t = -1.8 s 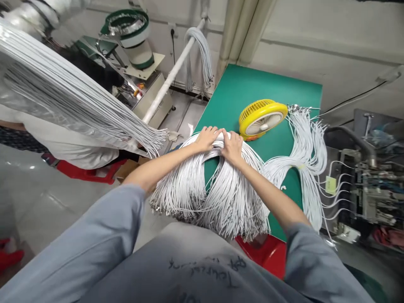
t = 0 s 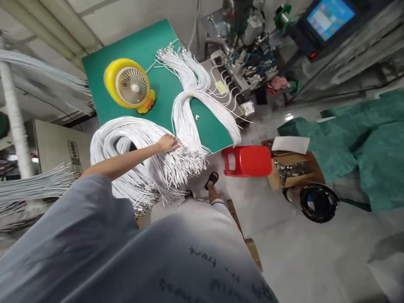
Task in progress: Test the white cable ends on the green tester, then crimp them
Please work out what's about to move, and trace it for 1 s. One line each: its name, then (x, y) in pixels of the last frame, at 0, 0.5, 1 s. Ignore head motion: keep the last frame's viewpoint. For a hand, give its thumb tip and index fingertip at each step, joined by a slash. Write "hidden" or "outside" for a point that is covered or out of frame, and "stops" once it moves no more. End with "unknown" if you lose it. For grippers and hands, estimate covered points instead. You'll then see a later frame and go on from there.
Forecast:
left hand: (179, 148)/(174, 147) (187, 151)/(182, 153) (190, 151)/(185, 154)

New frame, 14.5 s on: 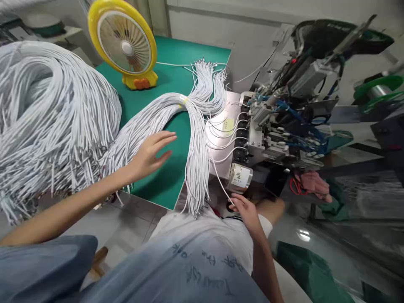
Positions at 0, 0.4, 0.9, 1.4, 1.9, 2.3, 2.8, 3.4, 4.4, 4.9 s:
single white cable: (218, 177) (217, 175) (263, 181) (262, 168) (256, 168) (255, 164) (254, 164) (252, 163) (242, 160) (242, 160)
left hand: (165, 154)/(170, 140) (125, 163)/(142, 152) (259, 178)/(268, 173) (272, 176)/(260, 179) (265, 171)/(258, 175) (261, 167)/(256, 171) (258, 167)/(257, 172) (252, 162)/(249, 166) (239, 161)/(243, 163) (239, 161)/(244, 162)
right hand: (233, 197)/(230, 195) (231, 198)/(231, 195) (276, 189)/(270, 187) (268, 171)/(263, 173) (263, 171)/(258, 176) (265, 166)/(261, 165) (262, 168)/(259, 174) (260, 166)/(258, 174) (250, 161)/(249, 165) (249, 159)/(249, 166)

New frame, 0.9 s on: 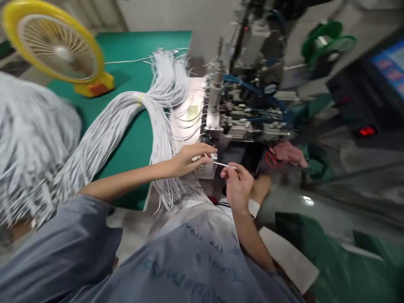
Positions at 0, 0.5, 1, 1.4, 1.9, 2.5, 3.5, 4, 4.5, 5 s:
single white cable: (211, 162) (214, 150) (209, 151) (208, 147) (208, 148) (208, 146) (210, 145) (209, 145) (208, 144) (197, 136)
left hand: (210, 160)/(218, 153) (223, 155)/(219, 161) (218, 152)/(218, 156) (217, 149)/(216, 154) (214, 149)/(216, 154) (211, 145)/(211, 150) (208, 146)/(214, 148) (208, 146)/(215, 147) (206, 145)/(212, 147) (197, 138)/(200, 141)
right hand: (231, 167)/(229, 166) (223, 151)/(221, 154) (221, 152)/(217, 158) (221, 146)/(219, 146) (219, 149)/(219, 155) (218, 148)/(218, 156) (219, 144)/(219, 148) (217, 143)/(219, 149) (217, 141)/(219, 151) (215, 156)/(212, 161)

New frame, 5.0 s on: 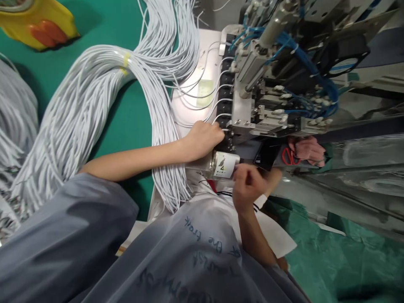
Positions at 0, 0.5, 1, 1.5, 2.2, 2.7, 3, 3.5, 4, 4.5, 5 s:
single white cable: (211, 132) (202, 146) stops
single white cable: hidden (188, 183) (208, 199) (238, 183) (241, 180) (239, 177) (239, 173) (232, 145) (230, 142) stops
left hand: (211, 133)/(213, 137) (238, 174)/(228, 173) (243, 196)/(244, 194) (247, 182)/(238, 184) (244, 177)/(237, 185) (243, 176)/(237, 181) (240, 172)/(236, 176) (227, 147)/(223, 148) (222, 146)/(230, 145) stops
right hand: (237, 164)/(230, 167) (184, 179)/(180, 178) (201, 190)/(192, 184) (247, 181)/(243, 176) (245, 178)/(243, 175) (245, 172)/(241, 175) (245, 167)/(240, 173) (242, 144)/(238, 146) (238, 143)/(236, 146) (238, 143)/(237, 146) (239, 139)/(236, 149)

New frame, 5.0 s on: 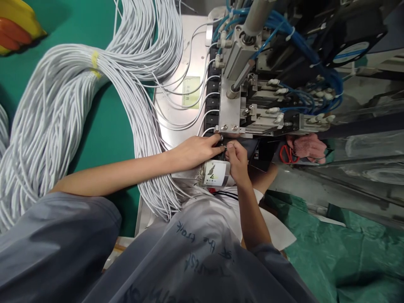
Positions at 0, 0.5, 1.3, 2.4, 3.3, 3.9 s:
single white cable: (218, 147) (209, 146) (186, 154) stops
single white cable: hidden hidden (201, 200) (226, 188) (227, 184) (221, 148)
left hand: (212, 150)/(222, 147) (198, 146)/(200, 148) (230, 208)/(235, 194) (232, 193)/(231, 196) (232, 189)/(227, 187) (217, 150)/(220, 146)
right hand: (228, 143)/(227, 152) (243, 148)/(237, 157) (202, 197)/(197, 197) (237, 190)/(230, 184) (239, 180)/(231, 186) (228, 146)/(226, 149)

